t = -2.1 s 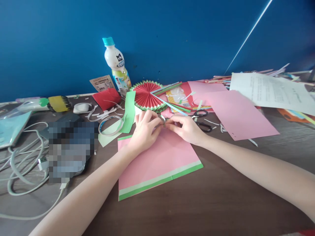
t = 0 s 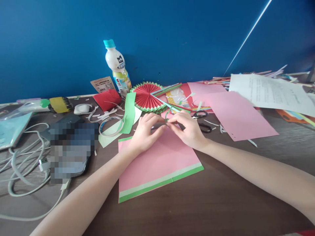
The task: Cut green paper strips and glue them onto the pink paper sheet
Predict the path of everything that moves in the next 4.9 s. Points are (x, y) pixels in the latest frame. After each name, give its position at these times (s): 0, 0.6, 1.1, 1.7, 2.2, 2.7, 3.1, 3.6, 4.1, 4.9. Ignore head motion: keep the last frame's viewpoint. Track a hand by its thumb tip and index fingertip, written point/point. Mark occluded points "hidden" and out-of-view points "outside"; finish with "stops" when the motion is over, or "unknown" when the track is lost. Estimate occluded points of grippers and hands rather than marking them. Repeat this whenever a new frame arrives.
green adhesive paper strip: (166, 121) (168, 120) (164, 118) (163, 135) (164, 132) stops
left hand: (165, 126)/(166, 125) (154, 119)/(160, 125) (145, 115)/(153, 118) (150, 130)/(154, 130) (154, 129)/(153, 131) (152, 132)/(153, 132) stops
right hand: (169, 125)/(168, 127) (174, 115)/(173, 116) (173, 116)/(173, 114) (172, 130)/(172, 127) (169, 129)/(173, 127) (171, 129)/(174, 127) (171, 130)/(174, 128) (170, 130)/(174, 127) (171, 129)/(175, 127) (173, 133)/(176, 129)

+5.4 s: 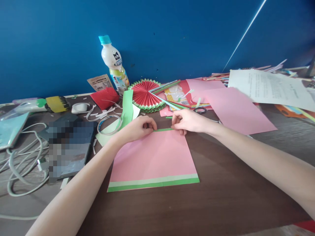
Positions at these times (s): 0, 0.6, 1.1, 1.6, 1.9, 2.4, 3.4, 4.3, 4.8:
green adhesive paper strip: (165, 130) (166, 130) (168, 129) (164, 130) (172, 129) stops
left hand: (150, 130)/(155, 131) (150, 130)/(157, 132) (150, 130)/(156, 132) (152, 129)/(157, 131) (151, 129)/(156, 131) (149, 127)/(151, 128) (126, 108)/(130, 108) (152, 123)/(153, 125) (119, 122)/(117, 125)
right hand: (171, 130)/(175, 126) (172, 129)/(177, 127) (179, 128)/(182, 126) (166, 128)/(174, 124) (179, 127)/(188, 123) (175, 130)/(186, 125) (195, 101)/(201, 99) (165, 116)/(167, 113) (167, 119)/(169, 116)

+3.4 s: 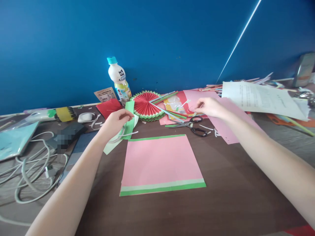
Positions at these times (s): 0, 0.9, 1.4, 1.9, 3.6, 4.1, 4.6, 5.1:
roll of double-sided tape: (116, 136) (116, 136) (114, 135) (117, 128) (141, 123) (136, 121) (135, 120) (139, 127)
black-handled scissors: (193, 126) (193, 126) (193, 126) (193, 126) hidden (195, 117) (201, 116) (180, 132)
left hand: (130, 118)/(133, 118) (153, 132)/(154, 133) (123, 130)/(121, 133) (121, 132)/(121, 131) (144, 125)/(141, 126) (138, 121)/(138, 122) (138, 121)/(137, 121) (149, 137)/(146, 136)
right hand: (192, 111)/(197, 109) (165, 125)/(166, 122) (167, 127)/(169, 125) (168, 126)/(169, 126) unknown

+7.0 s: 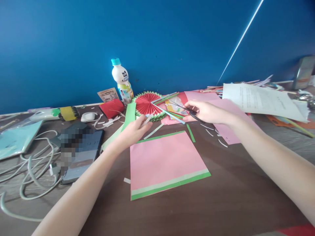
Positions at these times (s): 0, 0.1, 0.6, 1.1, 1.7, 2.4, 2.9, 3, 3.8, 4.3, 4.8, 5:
roll of double-sided tape: (145, 121) (149, 120) (152, 126) (151, 127) (144, 126) (145, 126) (145, 127) (145, 127) (148, 130) stops
black-handled scissors: (188, 111) (185, 107) (178, 113) (182, 113) (194, 127) (193, 129) (195, 129) (196, 129) (192, 132) stops
left hand: (151, 123)/(148, 128) (153, 123)/(150, 130) (160, 128)/(157, 135) (159, 128)/(160, 128) (153, 127)/(157, 126) (154, 127)/(156, 126) (155, 129)/(158, 129) (156, 129)/(158, 129) (161, 131)/(162, 131) stops
right hand: (184, 120)/(182, 112) (180, 119)/(179, 114) (174, 127)/(175, 124) (178, 127)/(179, 124) (196, 137)/(194, 137) (195, 140)/(195, 139) (199, 141)/(197, 139) (199, 141)/(197, 140) (198, 145)/(196, 143) (196, 145)/(195, 143) stops

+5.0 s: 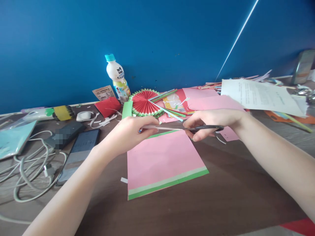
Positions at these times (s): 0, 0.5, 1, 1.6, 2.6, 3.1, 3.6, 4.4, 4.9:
right hand: (192, 142)/(193, 139) (192, 142)/(193, 139) (192, 142)/(193, 138) (193, 142)/(195, 138) (193, 142)/(196, 139) (196, 143)/(197, 140) (196, 143)/(198, 139) stops

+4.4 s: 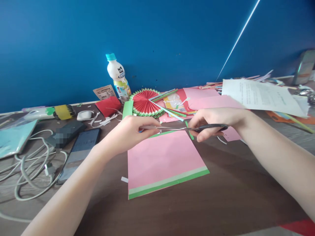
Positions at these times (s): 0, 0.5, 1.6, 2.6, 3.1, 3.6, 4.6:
roll of double-sided tape: (145, 130) (145, 129) (145, 131) (148, 133) (147, 131) (147, 132) (150, 135)
black-handled scissors: (192, 128) (192, 128) (196, 130) (198, 130) (200, 129) (206, 123) (201, 129)
left hand: (158, 130)/(159, 130) (158, 130)/(159, 130) (159, 132)/(159, 130) (154, 128)/(152, 128) (153, 127)/(149, 127) (152, 128)/(148, 128) (156, 130)/(153, 129)
right hand: (196, 142)/(201, 139) (195, 142)/(201, 138) (212, 138)/(204, 141) (212, 138)/(206, 141) (213, 137)/(207, 140) (219, 130)/(211, 135) (215, 142)/(207, 142)

